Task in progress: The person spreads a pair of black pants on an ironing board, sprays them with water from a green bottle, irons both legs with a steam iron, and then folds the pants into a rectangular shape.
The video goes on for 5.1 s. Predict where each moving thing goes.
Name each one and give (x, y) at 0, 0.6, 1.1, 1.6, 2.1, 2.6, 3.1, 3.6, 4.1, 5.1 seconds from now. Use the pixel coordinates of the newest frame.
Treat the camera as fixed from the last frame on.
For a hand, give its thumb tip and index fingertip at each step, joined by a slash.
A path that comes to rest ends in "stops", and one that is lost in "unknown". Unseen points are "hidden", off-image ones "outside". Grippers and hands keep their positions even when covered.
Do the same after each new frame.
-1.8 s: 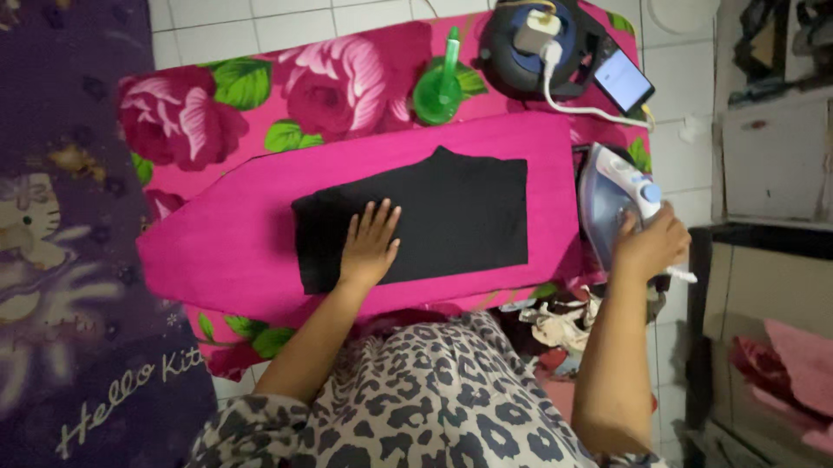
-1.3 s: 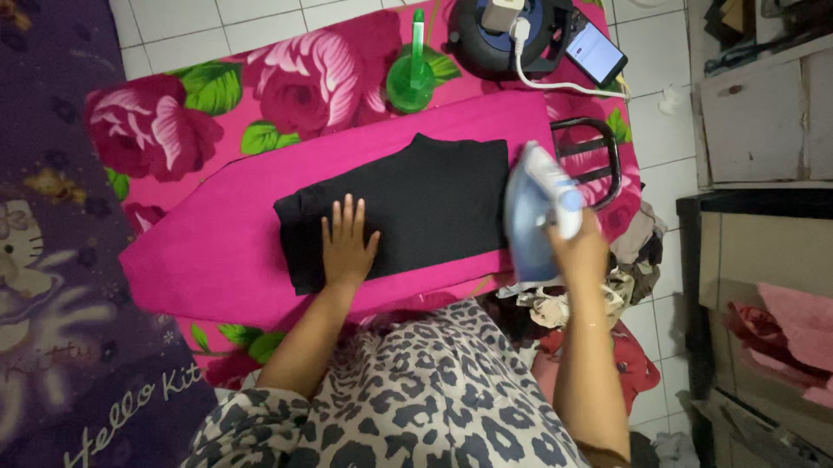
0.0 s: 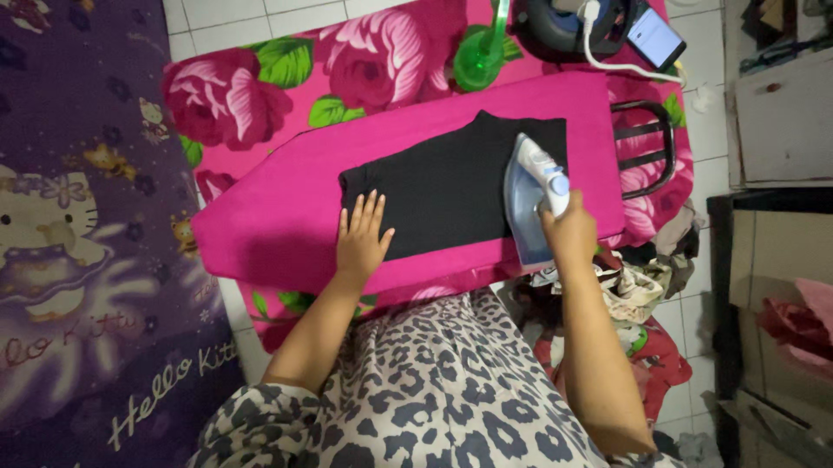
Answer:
blue and white steam iron: (536, 199) (496, 202) (457, 203) (434, 215) (428, 220) (426, 220) (410, 209) (394, 201) (458, 205) (628, 170)
left hand: (391, 232)/(380, 198) (385, 237)/(375, 201) (369, 247)/(367, 215) (347, 218)/(332, 203) (378, 183)/(346, 172) (368, 175)/(349, 161) (359, 189)/(335, 178) (355, 202)/(341, 198) (370, 215)/(339, 185) (473, 216)/(478, 185)
right hand: (544, 206)/(567, 199) (501, 210)/(523, 205) (458, 214)/(478, 208) (430, 225)/(450, 218) (426, 232)/(444, 220) (423, 235)/(441, 222) (406, 224)/(424, 209) (390, 210)/(409, 201) (456, 216)/(474, 206) (643, 169)/(666, 154)

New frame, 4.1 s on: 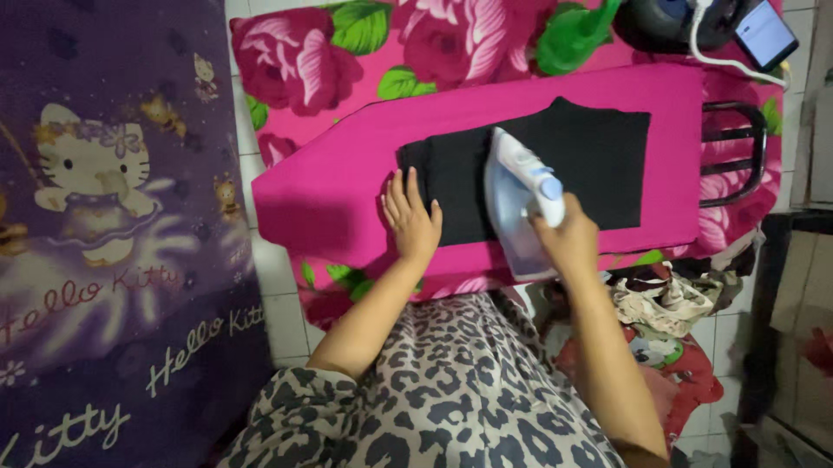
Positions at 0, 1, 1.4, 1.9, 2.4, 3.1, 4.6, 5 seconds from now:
black pants: (531, 172) (531, 172) (531, 172) (513, 173) (506, 180) (474, 199) (487, 187) (464, 200)
blue and white steam iron: (523, 202) (720, 177) (704, 180) stops
left hand: (436, 203)/(410, 170) (537, 215)/(547, 183) (455, 185)/(473, 167) (386, 183)/(413, 175) (391, 191)/(399, 186) (354, 261)/(383, 249) (390, 235)/(408, 222) (393, 244)/(404, 227)
right hand: (534, 215)/(553, 206) (726, 183)/(752, 170) (571, 216)/(582, 200) (383, 230)/(413, 215) (404, 225)/(406, 226) (418, 296)/(417, 282) (440, 280)/(448, 248) (447, 291)/(449, 274)

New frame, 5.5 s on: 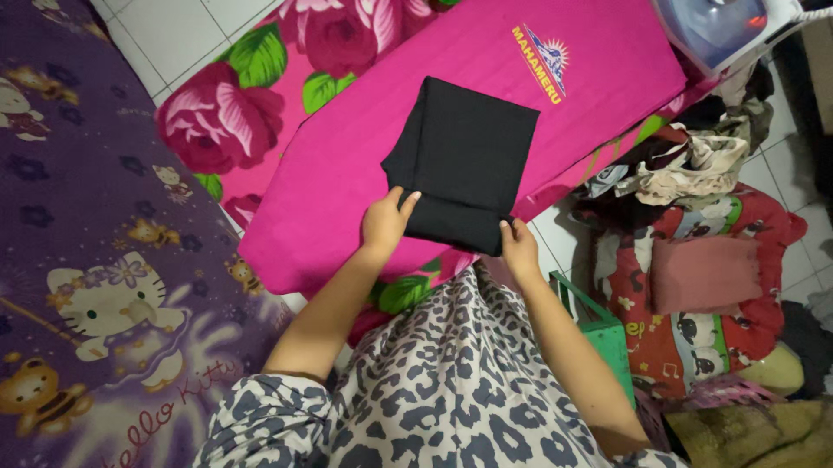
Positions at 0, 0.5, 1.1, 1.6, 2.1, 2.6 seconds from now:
left hand: (416, 195)/(400, 191) (416, 235)/(431, 205) (420, 194)/(404, 164) (410, 219)/(426, 190) (412, 151)/(394, 130) (416, 156)/(393, 137)
right hand: (503, 223)/(507, 231) (479, 249)/(467, 215) (500, 196)/(508, 186) (483, 235)/(488, 193) (508, 166)/(518, 153) (497, 168)/(516, 163)

